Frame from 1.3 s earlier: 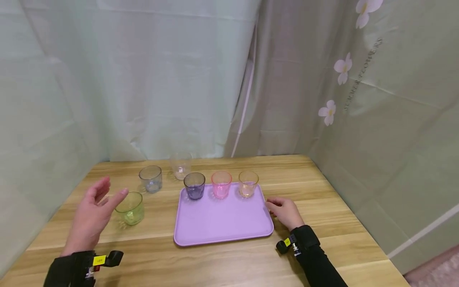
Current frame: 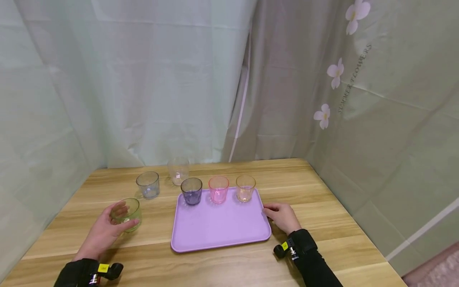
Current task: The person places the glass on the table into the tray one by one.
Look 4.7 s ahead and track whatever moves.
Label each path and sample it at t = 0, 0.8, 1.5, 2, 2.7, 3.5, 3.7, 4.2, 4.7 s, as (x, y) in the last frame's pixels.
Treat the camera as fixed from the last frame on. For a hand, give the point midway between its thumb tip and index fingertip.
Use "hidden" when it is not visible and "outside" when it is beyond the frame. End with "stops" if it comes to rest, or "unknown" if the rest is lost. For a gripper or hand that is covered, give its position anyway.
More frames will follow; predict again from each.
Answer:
green glass cup: (128, 214) (131, 213) (137, 209) (145, 206) (153, 204) (159, 201) (161, 200) (164, 199) (170, 198)
left hand: (121, 210) (126, 208) (133, 204) (141, 202) (150, 201) (157, 197) (157, 197) (161, 197) (167, 196)

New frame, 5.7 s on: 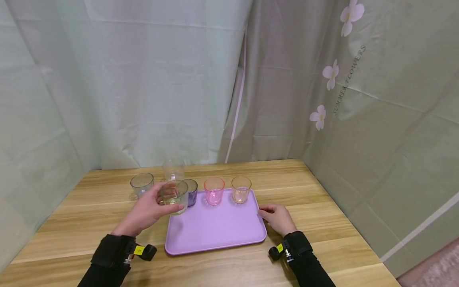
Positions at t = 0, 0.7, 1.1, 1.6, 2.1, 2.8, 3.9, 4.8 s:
green glass cup: (174, 198) (184, 196) (190, 196) (201, 195) (208, 196) (215, 199) (227, 201) (239, 213)
left hand: (172, 196) (180, 195) (187, 194) (197, 194) (204, 196) (212, 198) (222, 200) (235, 213)

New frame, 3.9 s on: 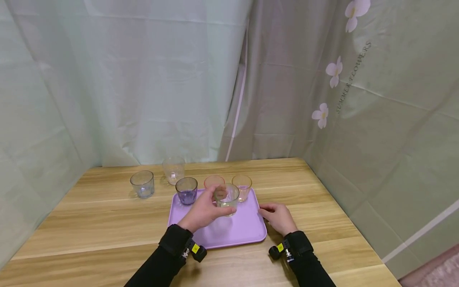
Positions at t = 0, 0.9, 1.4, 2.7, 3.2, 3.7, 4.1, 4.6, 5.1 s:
green glass cup: (227, 200) (239, 212) (245, 216) stops
left hand: (222, 199) (235, 212) (242, 215) (239, 214) (234, 210) (231, 209) (228, 208) (224, 205) (217, 202)

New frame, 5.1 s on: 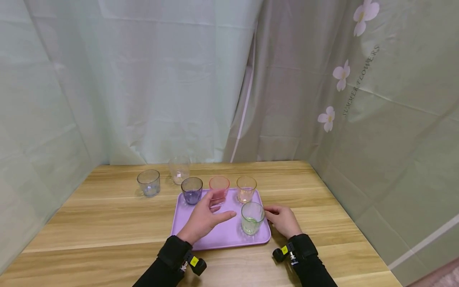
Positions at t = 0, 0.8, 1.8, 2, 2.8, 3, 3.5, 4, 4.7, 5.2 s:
left hand: (222, 202) (207, 193) (181, 179) (175, 179) (159, 183) (155, 182) (145, 173) (141, 167) (135, 165) (133, 166)

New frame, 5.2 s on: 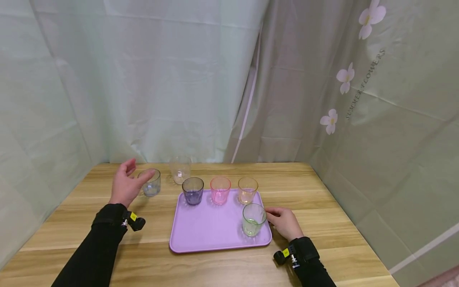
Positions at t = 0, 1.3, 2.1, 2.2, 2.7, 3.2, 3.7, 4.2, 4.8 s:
light blue-gray glass cup: (150, 183) (150, 183) (151, 181) (150, 181) (150, 182) (148, 181) (144, 178) (143, 174) (143, 170)
left hand: (134, 165) (139, 175) (141, 179) (141, 180) (142, 180) (139, 178) (137, 174) (136, 170) (136, 166)

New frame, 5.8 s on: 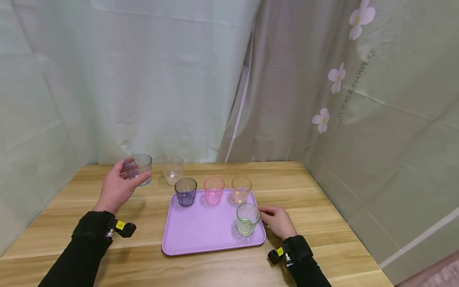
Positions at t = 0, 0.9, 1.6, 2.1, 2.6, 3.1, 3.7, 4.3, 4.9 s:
light blue-gray glass cup: (139, 170) (149, 168) (158, 168) (163, 168) (169, 170) (174, 174) (182, 176) (188, 181) (192, 185)
left hand: (133, 166) (143, 165) (152, 165) (157, 166) (164, 168) (170, 171) (178, 174) (185, 180) (187, 184)

